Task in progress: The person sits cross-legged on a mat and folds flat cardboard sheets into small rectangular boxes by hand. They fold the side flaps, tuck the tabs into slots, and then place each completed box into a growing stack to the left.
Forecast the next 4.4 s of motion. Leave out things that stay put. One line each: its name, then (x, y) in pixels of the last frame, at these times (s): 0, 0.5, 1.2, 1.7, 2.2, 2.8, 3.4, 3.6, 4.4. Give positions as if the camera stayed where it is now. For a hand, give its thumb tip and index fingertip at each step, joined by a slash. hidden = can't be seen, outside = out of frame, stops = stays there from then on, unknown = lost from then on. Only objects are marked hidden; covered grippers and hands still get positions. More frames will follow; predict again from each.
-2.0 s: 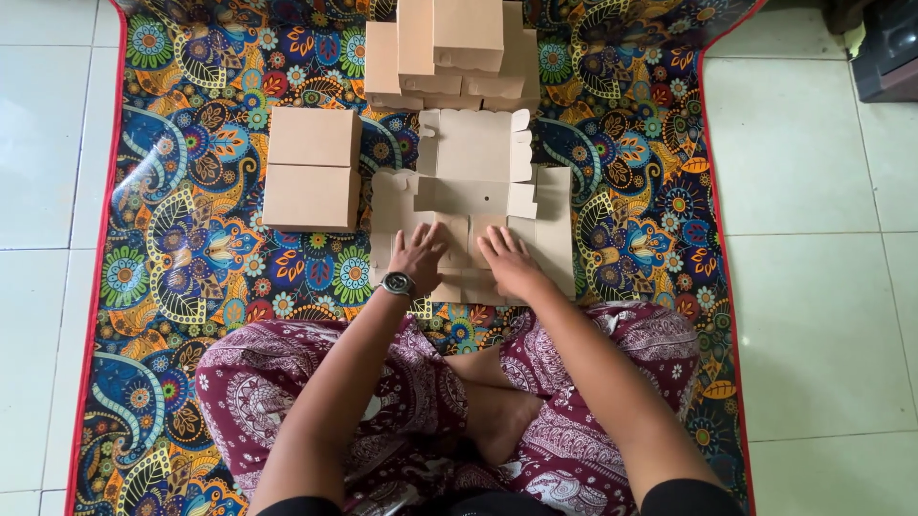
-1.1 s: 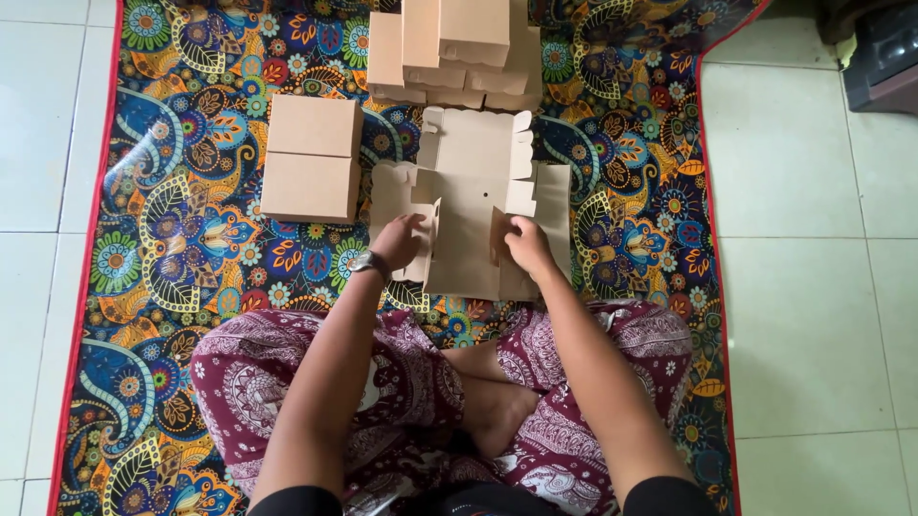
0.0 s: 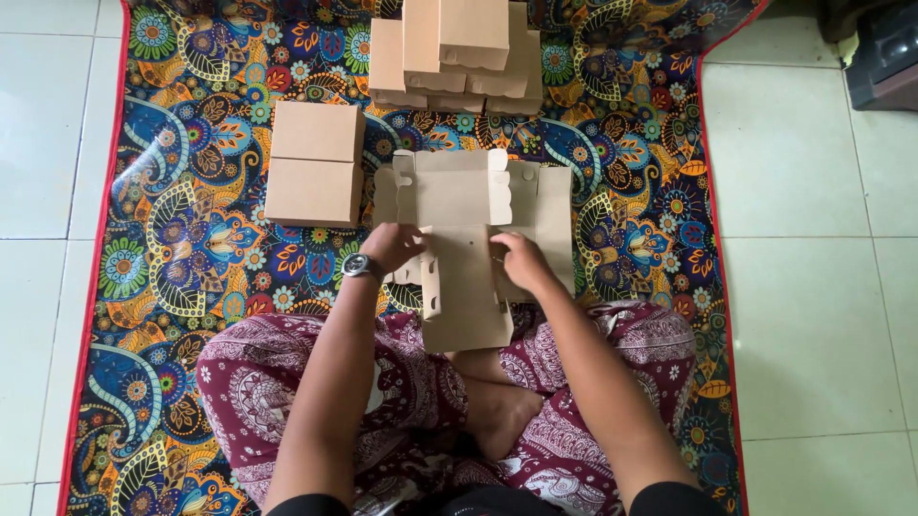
brown cardboard box blank: (459, 247) (458, 246) (464, 237) (456, 284) stops
left hand: (422, 250)/(423, 237) (423, 255)/(424, 250) (430, 242)/(424, 230) (390, 242)/(376, 238) (422, 248)/(437, 237) (427, 252)/(399, 210) (433, 254)/(425, 213) (432, 251)/(418, 214) (432, 251)/(418, 198)
right hand: (515, 255)/(491, 240) (495, 272)/(479, 251) (483, 244)/(492, 241) (516, 247)/(515, 235) (488, 253)/(488, 230) (484, 258)/(490, 216) (481, 259)/(485, 209) stops

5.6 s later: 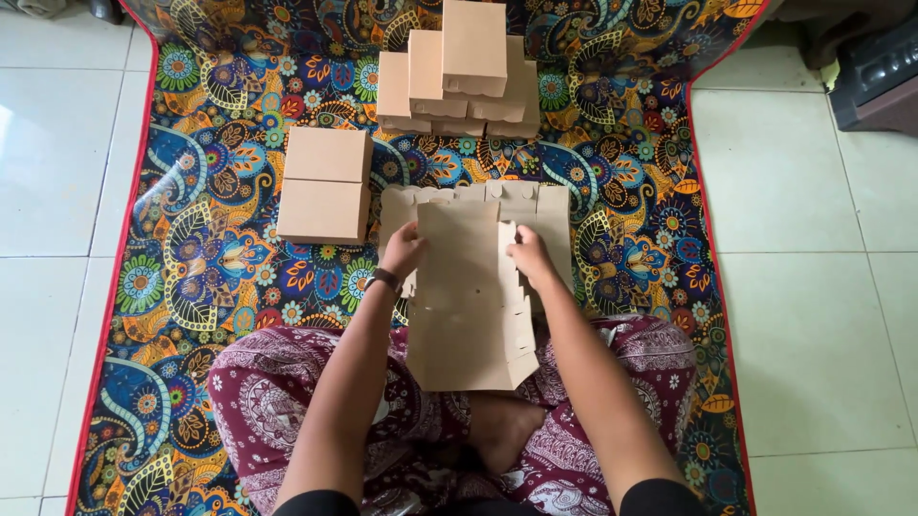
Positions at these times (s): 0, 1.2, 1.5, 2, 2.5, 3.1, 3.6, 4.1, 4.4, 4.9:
left hand: (431, 246)/(429, 227) (419, 225)/(416, 219) (440, 230)/(407, 211) (424, 216)/(408, 207) (423, 223)/(404, 210) (412, 211)/(414, 211) (439, 242)/(414, 208) (425, 235)/(414, 215) (423, 229)/(423, 224) (423, 228)/(424, 223)
right hand: (507, 252)/(507, 233) (501, 225)/(506, 227) (493, 224)/(502, 234) (496, 225)/(508, 237) (492, 225)/(502, 238) (506, 234)/(499, 221) (498, 252)/(493, 236) (497, 245)/(498, 230) (504, 235)/(501, 230) (510, 244)/(506, 242)

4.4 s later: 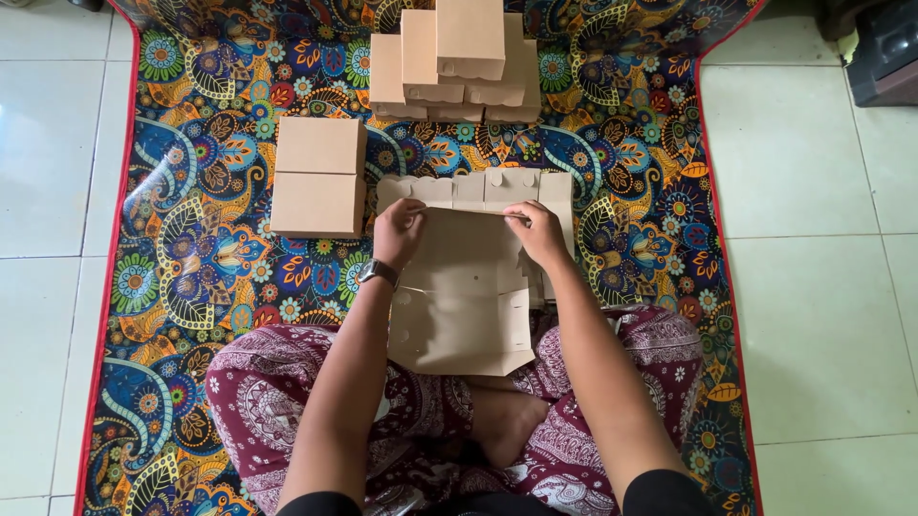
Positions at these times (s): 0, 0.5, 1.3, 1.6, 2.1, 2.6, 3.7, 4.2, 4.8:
brown cardboard box blank: (460, 288) (460, 287) (457, 292) (455, 290) (475, 258) (462, 264) (455, 268) (466, 267) (468, 274)
left hand: (423, 216)/(424, 210) (424, 215)/(424, 209) (439, 245)/(436, 226) (436, 226)/(423, 237) (489, 255)/(464, 214) (493, 297)/(478, 244) (478, 318)/(462, 269) (485, 315)/(479, 262) (480, 304)/(476, 284)
right hand: (507, 220)/(503, 214) (513, 228)/(509, 227) (501, 232)/(505, 230) (508, 242)/(510, 240) (548, 230)/(550, 218) (502, 283)/(492, 257) (476, 283)/(483, 230) (522, 266)/(507, 242) (502, 260)/(482, 235)

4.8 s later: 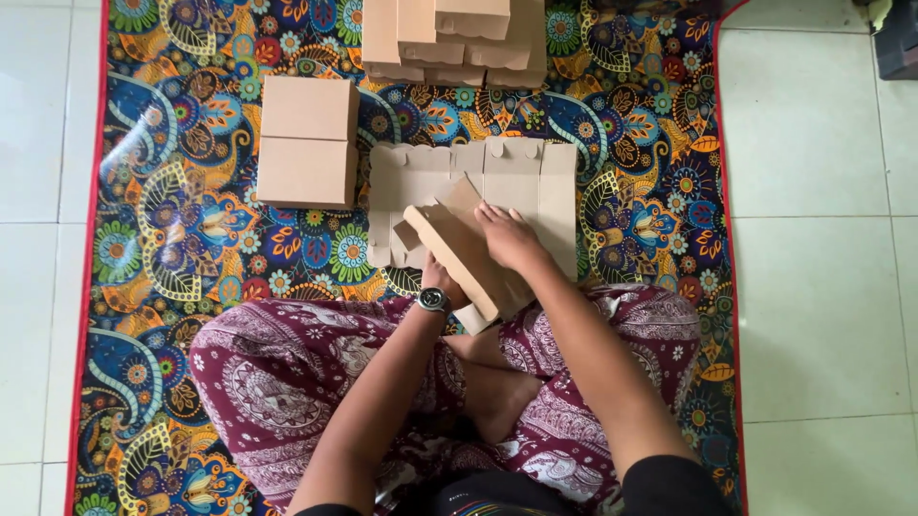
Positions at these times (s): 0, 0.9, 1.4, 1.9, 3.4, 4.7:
brown cardboard box blank: (462, 254) (465, 249) (504, 215) (470, 202) (464, 184) (487, 190)
left hand: (474, 284)/(470, 263) (464, 286)/(469, 252) (467, 296)/(471, 258) (469, 276)/(458, 257) (440, 226)/(412, 210) (457, 248)/(445, 230)
right hand: (498, 241)/(479, 213) (483, 296)/(480, 245) (583, 196)/(606, 175) (501, 266)/(494, 262) (511, 246)/(513, 240) (469, 252)/(468, 252)

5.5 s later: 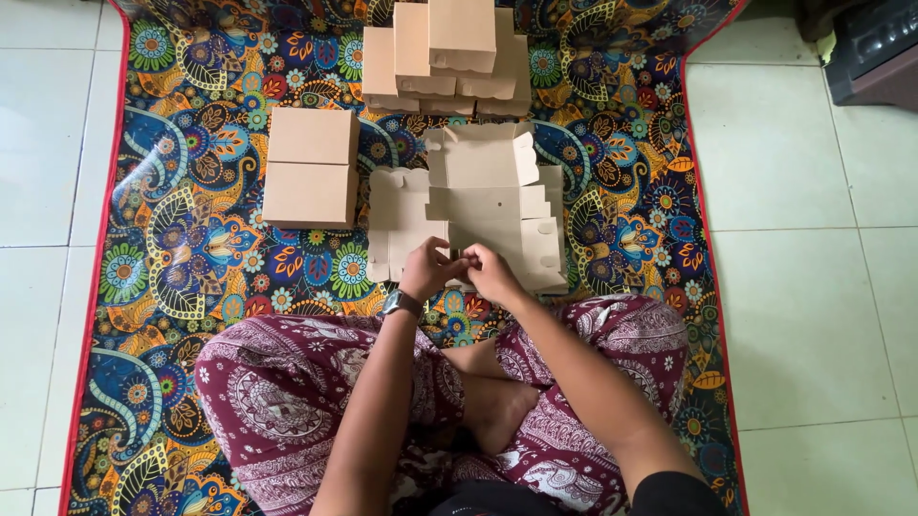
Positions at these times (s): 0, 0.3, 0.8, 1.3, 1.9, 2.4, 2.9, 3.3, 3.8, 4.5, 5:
brown cardboard box blank: (489, 209) (496, 215) (463, 197) (452, 195) (445, 191) (448, 193) (455, 204) (464, 207) (497, 216) (508, 247) (516, 258)
left hand: (464, 263)/(448, 247) (458, 262)/(448, 248) (420, 247)/(412, 220) (486, 257)/(482, 251) (470, 246)/(474, 235) (473, 249)/(481, 237) (418, 224)/(379, 211) (453, 252)/(438, 202) (475, 241)/(465, 239) (456, 237)/(459, 241) (456, 244)/(457, 236)
right hand: (466, 273)/(457, 259) (467, 272)/(457, 255) (522, 236)/(547, 219) (503, 243)/(510, 227) (487, 244)/(497, 226) (481, 243)/(484, 236) (493, 256)/(500, 243) (488, 219)/(508, 202) (496, 212)/(497, 207) (465, 234)/(477, 235) (481, 245)/(485, 251)

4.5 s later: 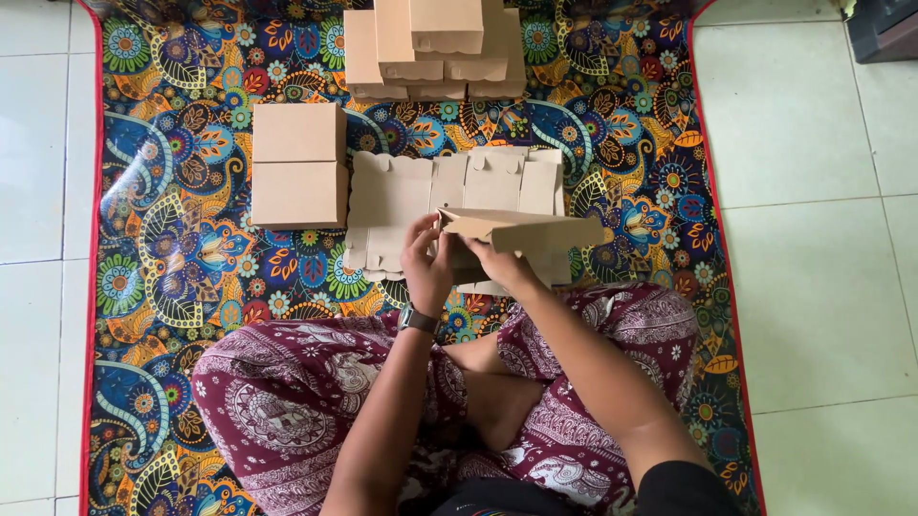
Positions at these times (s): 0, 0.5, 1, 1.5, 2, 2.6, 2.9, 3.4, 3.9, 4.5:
brown cardboard box blank: (502, 241) (512, 251) (505, 248) (445, 204) (458, 206) (416, 240) (406, 236) (420, 237) (428, 233) (427, 231)
left hand: (446, 234)/(449, 238) (448, 240)/(449, 232) (449, 243)/(446, 224) (407, 226)/(418, 229) (420, 222)/(421, 228) (448, 228)/(432, 235) (425, 230)/(428, 221) (429, 236)/(420, 206) (467, 250)/(462, 227) (464, 252)/(462, 226)
right hand: (457, 230)/(471, 229) (474, 240)/(480, 244) (480, 251)/(485, 253) (498, 206)/(517, 196) (492, 219)/(507, 222) (437, 280)/(458, 266) (450, 277)/(456, 274) (468, 247)/(467, 251) (481, 237)/(476, 248) (481, 233)/(473, 245)

